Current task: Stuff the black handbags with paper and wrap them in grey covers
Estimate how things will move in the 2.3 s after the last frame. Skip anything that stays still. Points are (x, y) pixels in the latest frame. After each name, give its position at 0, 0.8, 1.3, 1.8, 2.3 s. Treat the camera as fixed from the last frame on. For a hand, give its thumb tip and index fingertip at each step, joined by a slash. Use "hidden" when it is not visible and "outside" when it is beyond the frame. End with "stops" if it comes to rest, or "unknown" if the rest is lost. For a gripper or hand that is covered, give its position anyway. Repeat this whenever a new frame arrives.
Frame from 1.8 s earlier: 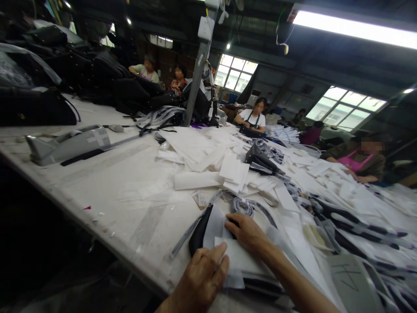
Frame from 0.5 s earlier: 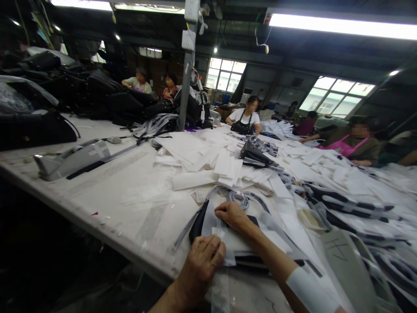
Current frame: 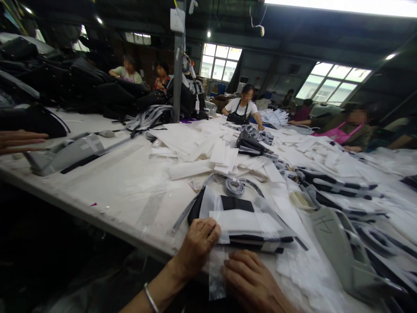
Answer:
translucent wrapping strip: (218, 268) (219, 274) (221, 231) (217, 218) (217, 219)
left hand: (215, 235)/(222, 229) (216, 236)/(223, 229) (215, 238)/(222, 231) (216, 223)/(219, 228) (215, 221)/(219, 220)
right hand: (234, 280)/(223, 275) (227, 293)/(213, 292) (230, 235)/(215, 234) (219, 219)/(221, 226) (219, 218)/(221, 215)

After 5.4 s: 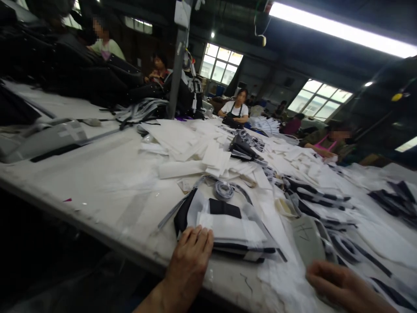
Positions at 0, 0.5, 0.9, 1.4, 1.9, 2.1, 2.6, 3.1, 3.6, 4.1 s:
black handbag with grey cover and white padding: (225, 228) (225, 228) (225, 228) (225, 228) (225, 228) (225, 228) (225, 228) (224, 230) (224, 249) (235, 239)
left hand: (204, 247)/(212, 234) (210, 252)/(212, 235) (209, 251)/(212, 234) (208, 244)/(212, 234) (217, 239)/(220, 226) (220, 252)/(225, 222) (220, 248)/(231, 220) (202, 214)/(193, 205) (185, 222)/(176, 232) (200, 182)/(198, 186)
right hand: (305, 279)/(312, 293) (207, 226)/(206, 224) (205, 220)/(202, 207) (205, 203)/(206, 184) (234, 236)/(233, 216) (235, 235)/(234, 214) (238, 254)/(237, 220) (255, 245)/(231, 259) (247, 248)/(240, 252) (281, 252)/(264, 245)

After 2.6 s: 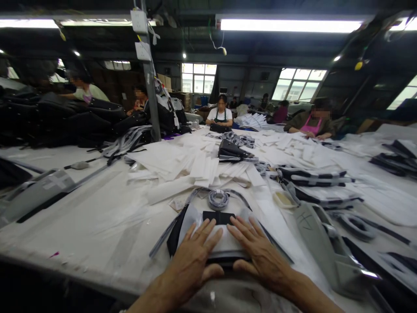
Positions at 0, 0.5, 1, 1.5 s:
black handbag with grey cover and white padding: (218, 238) (220, 240) (224, 262) (232, 248)
left hand: (217, 262)/(221, 229) (191, 231)/(186, 223) (175, 244)/(171, 256) (188, 197)/(187, 202)
right hand: (233, 263)/(227, 227) (249, 250)/(231, 271) (244, 254)/(241, 260) (267, 251)/(258, 247)

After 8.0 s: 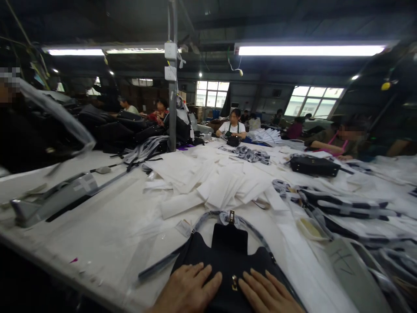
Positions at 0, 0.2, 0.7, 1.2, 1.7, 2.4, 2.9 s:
black handbag with gold clasp: (231, 278) (228, 262) (230, 267) (232, 270) (230, 272) stops
left hand: (209, 295)/(221, 271) (207, 284)/(220, 261) (220, 268)/(225, 268) (230, 270)/(233, 278) (238, 283)/(240, 264) (216, 294)/(234, 272) (204, 292)/(225, 279)
right hand: (251, 302)/(237, 277) (247, 310)/(235, 263) (243, 307)/(231, 273) (244, 311)/(231, 277) outside/(237, 270) outside/(245, 280) (261, 299)/(240, 280)

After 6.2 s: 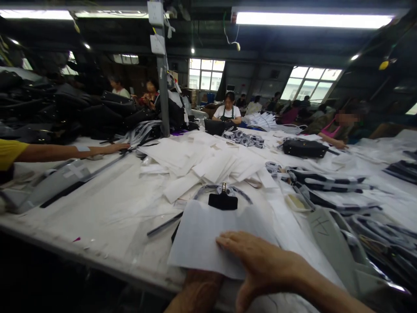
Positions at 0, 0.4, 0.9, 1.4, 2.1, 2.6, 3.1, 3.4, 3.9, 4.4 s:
grey cover sheet: (222, 237) (228, 214) (219, 228) (218, 226) (225, 236) stops
right hand: (236, 301)/(219, 237) (234, 226)/(221, 226) (233, 244)/(221, 239) (240, 247)/(221, 234) (222, 299)/(217, 245) (228, 245)/(222, 238) (232, 253)/(223, 234) (225, 237)/(221, 235) (228, 240)/(227, 244) (225, 244)/(221, 242)

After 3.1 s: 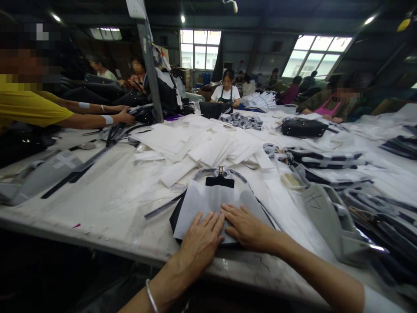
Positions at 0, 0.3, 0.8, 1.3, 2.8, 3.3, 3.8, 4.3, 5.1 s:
grey cover sheet: (220, 211) (218, 213) (221, 215) (221, 213) (222, 216) (221, 215) (222, 217) (222, 218) (222, 221)
left hand: (220, 233)/(226, 217) (220, 233)/(225, 221) (221, 234)/(225, 222) (221, 238)/(224, 229) (215, 203)/(211, 200) (214, 199)/(208, 198) (214, 197)/(209, 200) (215, 197)/(210, 192) (205, 196)/(206, 180)
right hand: (228, 229)/(220, 213) (222, 215)/(218, 214) (224, 219)/(224, 221) (222, 222)/(219, 220) (226, 202)/(227, 199) (225, 196)/(232, 201) (227, 193)/(232, 203) (229, 193)/(235, 179) (231, 200)/(226, 192)

